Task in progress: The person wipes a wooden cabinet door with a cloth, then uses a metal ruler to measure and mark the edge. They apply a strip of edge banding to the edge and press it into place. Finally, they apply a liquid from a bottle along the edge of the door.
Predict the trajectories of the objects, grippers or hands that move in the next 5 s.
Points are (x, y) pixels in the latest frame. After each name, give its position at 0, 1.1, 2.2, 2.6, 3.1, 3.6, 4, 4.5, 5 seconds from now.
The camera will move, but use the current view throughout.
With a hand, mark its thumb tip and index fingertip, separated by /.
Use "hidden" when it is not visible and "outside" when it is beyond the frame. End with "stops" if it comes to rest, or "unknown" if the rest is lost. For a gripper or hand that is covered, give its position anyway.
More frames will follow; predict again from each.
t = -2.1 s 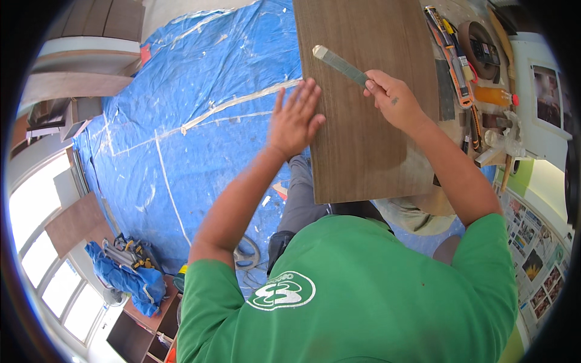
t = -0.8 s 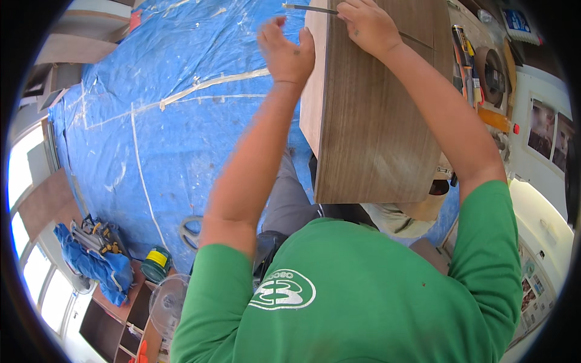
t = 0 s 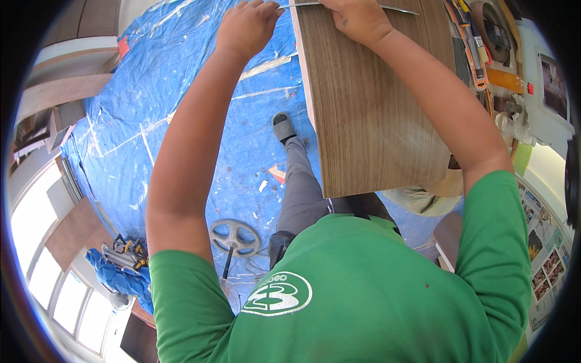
metal ruler with taped tip: (338, 4) (339, 58) (337, 51) (337, 50) (337, 46) (338, 45) (339, 61) (340, 68) (339, 59)
left hand: (280, 12)/(273, 9) (298, 71)/(288, 53) (297, 59)/(287, 49) (298, 57)/(288, 47) (298, 56)/(288, 45) (299, 57)/(290, 46) (302, 67)/(292, 56) (303, 76)/(292, 65) (300, 68)/(291, 57)
right hand: (335, 7)/(332, 7) (347, 67)/(328, 57) (344, 55)/(325, 47) (344, 54)/(325, 46) (345, 50)/(325, 41) (346, 53)/(328, 44) (348, 64)/(330, 56) (352, 70)/(331, 60) (348, 64)/(330, 55)

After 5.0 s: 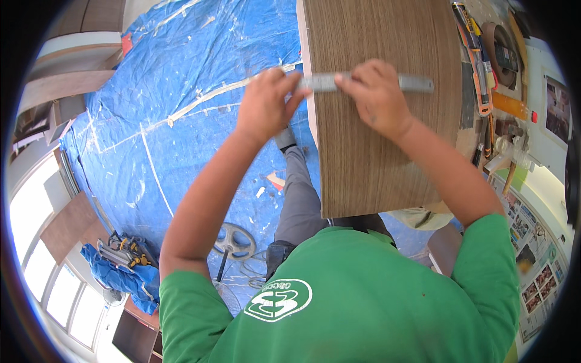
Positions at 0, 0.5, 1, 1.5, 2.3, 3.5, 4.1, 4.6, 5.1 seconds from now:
metal ruler with taped tip: (347, 82) (345, 62) outside (232, 107) (326, 152) (343, 149) (340, 130) (345, 149) (347, 152)
left hand: (306, 88)/(297, 75) (307, 69)/(296, 57) outside (230, 135)/(246, 140) (283, 175)/(274, 160) (312, 165)/(298, 149) (307, 146)/(297, 130) (313, 155)/(303, 139) (316, 159)/(304, 143)
right hand: (355, 87)/(338, 77) (354, 66)/(335, 56) outside (311, 60)/(309, 22) (340, 187)/(336, 175) (344, 160)/(335, 151) (340, 145)/(334, 134) (346, 154)/(340, 145) (347, 154)/(340, 145)

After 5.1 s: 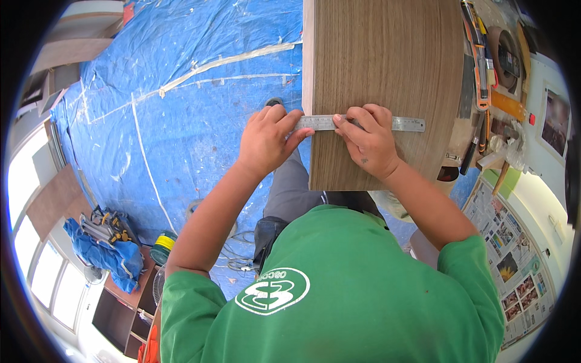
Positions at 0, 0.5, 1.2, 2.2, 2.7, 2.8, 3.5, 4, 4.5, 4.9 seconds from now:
metal ruler with taped tip: (341, 122) (341, 117) (339, 112) (245, 100) (214, 99) (223, 94) outside (397, 10) outside (398, 78)
left hand: (309, 126)/(298, 110) (307, 121)/(296, 105) (306, 123)/(294, 107) (227, 6)/(232, 20) (219, 130)/(234, 137) (227, 130)/(239, 138) (330, 110)/(303, 69) (347, 125)/(310, 97) (344, 131)/(321, 105) (343, 130)/(323, 108)
right hand: (341, 124)/(335, 113) (340, 119)/(333, 108) (342, 122)/(333, 110) outside (302, 191)/(298, 177) (295, 187)/(299, 179) outside (356, 23)/(350, 21) outside (362, 81)/(345, 67)

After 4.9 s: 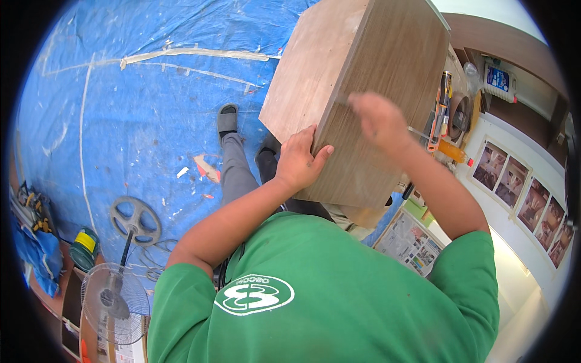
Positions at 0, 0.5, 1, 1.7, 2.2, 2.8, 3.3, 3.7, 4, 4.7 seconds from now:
metal ruler with taped tip: (392, 121) (360, 141) (417, 26) (408, 69) (367, 173) (386, 117) (377, 151) (401, 183) (413, 177) (384, 214)
left hand: (329, 149)/(311, 126) (326, 150)/(310, 124) (336, 123)/(332, 89) (308, 182)/(303, 180) (320, 185)/(316, 182) (295, 193)/(284, 187) (342, 178)/(345, 148) (308, 34)/(290, 18) (356, 175)/(374, 160) (389, 77)/(406, 67)
right hand: (362, 114)/(353, 99) (354, 134)/(345, 120) (392, 16)/(388, 8) (366, 64)/(358, 58) (332, 173)/(331, 170) (356, 108)/(354, 101) (374, 152)/(373, 152) (399, 179)/(394, 178) (414, 174)/(407, 171) (388, 207)/(381, 204)

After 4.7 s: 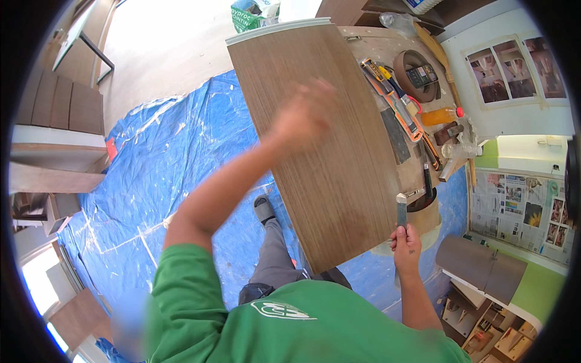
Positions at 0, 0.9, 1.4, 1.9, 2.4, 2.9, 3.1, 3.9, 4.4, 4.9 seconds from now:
metal ruler with taped tip: (401, 234) (392, 220) (333, 213) (285, 91) (320, 176) (257, 64) (306, 156) (293, 117) (259, 23) (248, 16)
left hand: (314, 126)/(319, 101) (196, 129)/(189, 139) (296, 233)/(298, 225) (318, 242)/(314, 243) (310, 221)/(304, 230) (311, 220)/(303, 230) (306, 206)/(300, 218) (289, 163)/(282, 180) (287, 155)/(281, 176) (287, 156)/(282, 176)
right hand: (400, 227)/(395, 226) (387, 216)/(384, 218) (305, 227)/(317, 223) (263, 112)/(272, 106) (296, 198)/(304, 190) (238, 87)/(248, 78) (289, 179)/(298, 168) (267, 140)/(282, 132) (229, 57)/(243, 47) (232, 35)/(231, 34)

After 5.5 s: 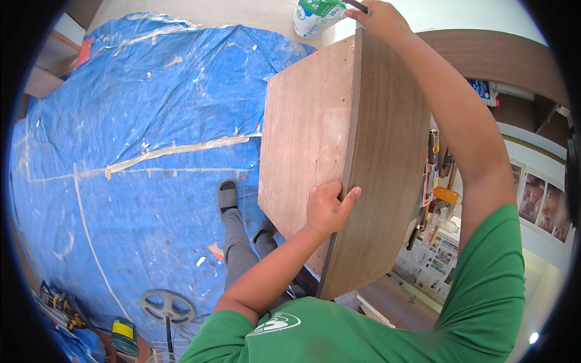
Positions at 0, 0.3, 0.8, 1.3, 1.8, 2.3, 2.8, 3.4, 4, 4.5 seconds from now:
metal ruler with taped tip: (372, 12) (406, 53) (397, 65) (415, 32) (414, 35) (418, 62) (419, 68) (396, 41) (394, 127) (410, 164)
left hand: (358, 190)/(335, 202) (362, 192)/(337, 203) (361, 192)/(340, 204) (361, 192)/(342, 204) (363, 191)/(340, 204) (363, 191)/(340, 203) (363, 192)/(341, 203) (361, 192)/(337, 204) (356, 191)/(334, 203) (365, 166)/(376, 139)
right hand: (364, 14)/(360, 15) (395, 54)/(362, 40) (376, 66)/(387, 59) (381, 29)/(379, 27) (387, 33)/(382, 32) (384, 62)/(377, 60) (392, 73)/(384, 69) (387, 35)/(383, 30) (376, 131)/(373, 127) (406, 165)/(408, 152)

